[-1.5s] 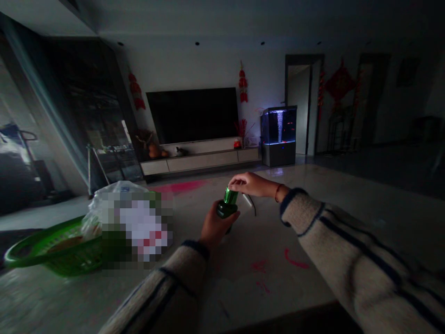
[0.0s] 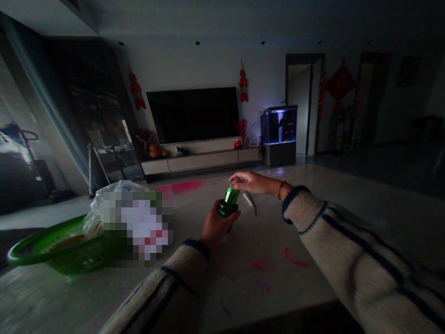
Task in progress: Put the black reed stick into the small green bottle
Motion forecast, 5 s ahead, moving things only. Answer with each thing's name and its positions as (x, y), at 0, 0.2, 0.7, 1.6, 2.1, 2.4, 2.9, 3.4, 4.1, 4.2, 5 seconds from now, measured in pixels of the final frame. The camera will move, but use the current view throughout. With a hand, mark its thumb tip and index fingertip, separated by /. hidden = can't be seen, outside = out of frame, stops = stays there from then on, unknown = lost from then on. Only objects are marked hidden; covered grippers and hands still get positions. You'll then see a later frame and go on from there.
shiny green bottle cap: (232, 195) (231, 195) (231, 195) (229, 193) (230, 194) (230, 194) (233, 187) (249, 191) (262, 203) (263, 203) (274, 207)
right hand: (230, 189)/(228, 185) (230, 190)/(231, 187) (229, 192)/(226, 184) (231, 191)/(226, 180) (231, 191)/(227, 181) (229, 191)/(227, 185) (233, 183)/(232, 180) (249, 186)/(248, 185) (261, 200)/(261, 197) (262, 201)/(262, 197) (282, 215)/(273, 209)

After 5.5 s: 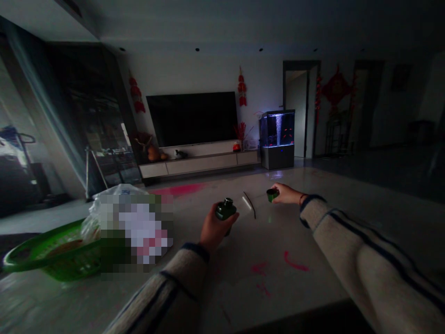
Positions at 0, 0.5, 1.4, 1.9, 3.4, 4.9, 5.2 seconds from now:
small green glass bottle: (225, 213) (226, 214) (226, 214) (226, 215) (227, 214) (224, 209) (222, 205)
shiny green bottle cap: (272, 195) (279, 200) stops
thin black reed stick: (252, 205) (252, 205) (251, 189) (251, 181) (245, 189) (240, 184) (230, 176)
left hand: (238, 214)/(227, 206) (239, 215)/(228, 206) (238, 215)/(228, 205) (239, 216)/(228, 206) (239, 216)/(228, 206) (237, 210)/(224, 201) (233, 200)/(221, 195)
right hand: (273, 203)/(271, 193) (277, 208)/(274, 196) (253, 207)/(251, 209) (277, 172)/(276, 173) (252, 183)/(253, 186) (255, 211)/(252, 210) (257, 210)/(253, 209)

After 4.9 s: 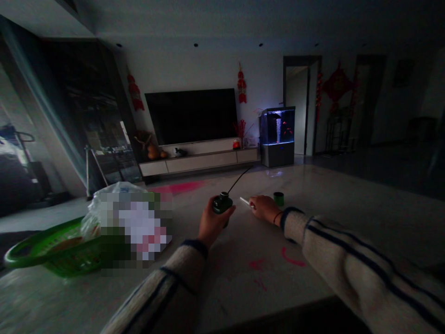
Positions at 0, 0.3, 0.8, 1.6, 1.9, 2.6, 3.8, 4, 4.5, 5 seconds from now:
small green glass bottle: (222, 206) (220, 202) (230, 200) (229, 202) (229, 203) (229, 205) (229, 206) (229, 206) (230, 205) (228, 199)
thin black reed stick: (237, 181) (228, 173) (229, 173) (233, 177) (232, 175) stops
short white wick stick: (246, 201) (246, 201) (247, 197) (241, 167) (231, 179) (228, 187) (228, 191) (228, 191) (227, 190) (225, 187)
left hand: (235, 207)/(222, 198) (231, 198)/(219, 193) (238, 194)/(227, 192) (235, 201)/(225, 194) (235, 201)/(225, 194) (236, 203)/(226, 195) (224, 218)/(219, 202) (224, 223)/(219, 207) (223, 221)/(222, 209) (224, 222)/(221, 212)
right hand: (253, 208)/(251, 207) (256, 207)/(252, 206) (256, 198)/(252, 198) (245, 154)/(245, 155) (232, 166)/(230, 166) (230, 183)/(225, 184) (234, 194)/(235, 185) (233, 215)/(239, 195) (230, 219)/(229, 203) (225, 212)/(226, 200)

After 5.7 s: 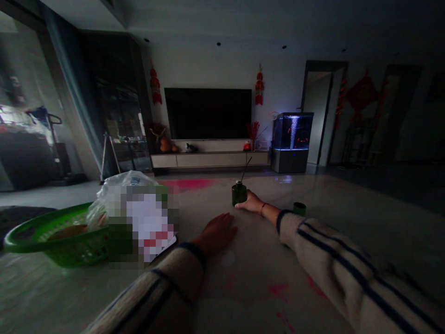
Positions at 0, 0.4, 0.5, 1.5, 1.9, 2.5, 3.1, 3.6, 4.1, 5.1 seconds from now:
thin black reed stick: (245, 170) (247, 168) (247, 169) (247, 168) (249, 168) (250, 168) (245, 171) (240, 172) (233, 173) (227, 168)
right hand: (236, 207)/(238, 196) (236, 205)/(242, 195) (237, 205)/(242, 194) (239, 195)/(239, 186) (237, 196)/(242, 184) (238, 197)/(241, 178) (240, 201)/(239, 183) (242, 206)/(237, 198) (243, 210)/(240, 203) (239, 207)/(237, 199)

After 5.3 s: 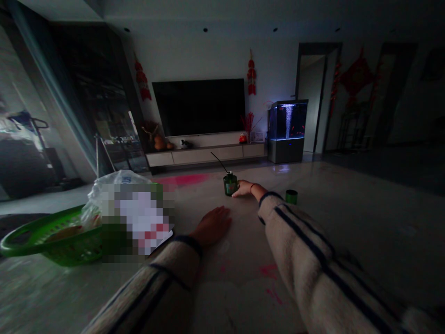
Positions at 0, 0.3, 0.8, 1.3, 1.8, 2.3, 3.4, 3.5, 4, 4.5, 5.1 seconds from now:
shiny green bottle cap: (291, 197) (291, 197) (291, 197) (291, 197) (291, 197) (291, 197) (291, 197) (291, 197) (291, 197) (284, 195) (235, 155)
thin black reed stick: (220, 162) (220, 162) (219, 162) (218, 162) (218, 162) (217, 163) (247, 168) (252, 184) (259, 194) (264, 200) (264, 200)
short white wick stick: (231, 173) (230, 173) (230, 172) (229, 172) (229, 172) (227, 173) (258, 188) (266, 199) (273, 206) stops
left hand: (230, 220)/(229, 211) (230, 219)/(229, 211) (230, 220)/(229, 211) (207, 212)/(218, 187) (212, 211)/(214, 189) (219, 215)/(215, 190) (220, 215)/(217, 216) stops
right hand: (233, 199)/(231, 193) (233, 199)/(231, 192) (229, 197)/(231, 192) (253, 194)/(235, 185) (236, 178)/(236, 175) (222, 174)/(228, 177) (250, 175)/(254, 178) (255, 187)/(259, 188) (263, 200)/(268, 198) (270, 193)/(275, 190) (236, 151)/(235, 152)

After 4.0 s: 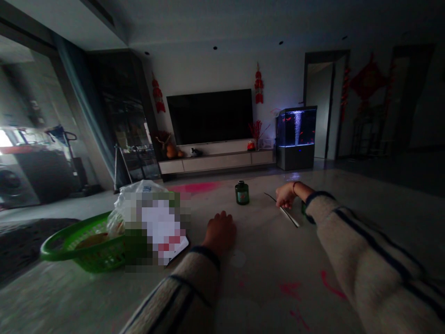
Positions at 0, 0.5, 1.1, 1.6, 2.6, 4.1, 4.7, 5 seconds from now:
small green glass bottle: (242, 193) (242, 193) (242, 193) (242, 193) (247, 218) (247, 214) (261, 200) (261, 200)
shiny green bottle cap: (305, 209) (303, 205) (249, 164) (242, 179) (246, 197) (246, 196) (259, 184) (260, 183)
thin black reed stick: (277, 204) (284, 210) stops
left hand: (234, 224)/(230, 225) (234, 224)/(231, 225) (233, 225)/(231, 228) (234, 226)/(231, 228) (254, 233)/(239, 210) (255, 228)/(242, 216) stops
right hand: (278, 209)/(283, 208) (285, 202)/(290, 198) (249, 159)/(247, 160) (238, 182)/(242, 175) (254, 221)/(242, 203) (247, 205)/(253, 191) (266, 194)/(263, 179) (279, 212)/(280, 207)

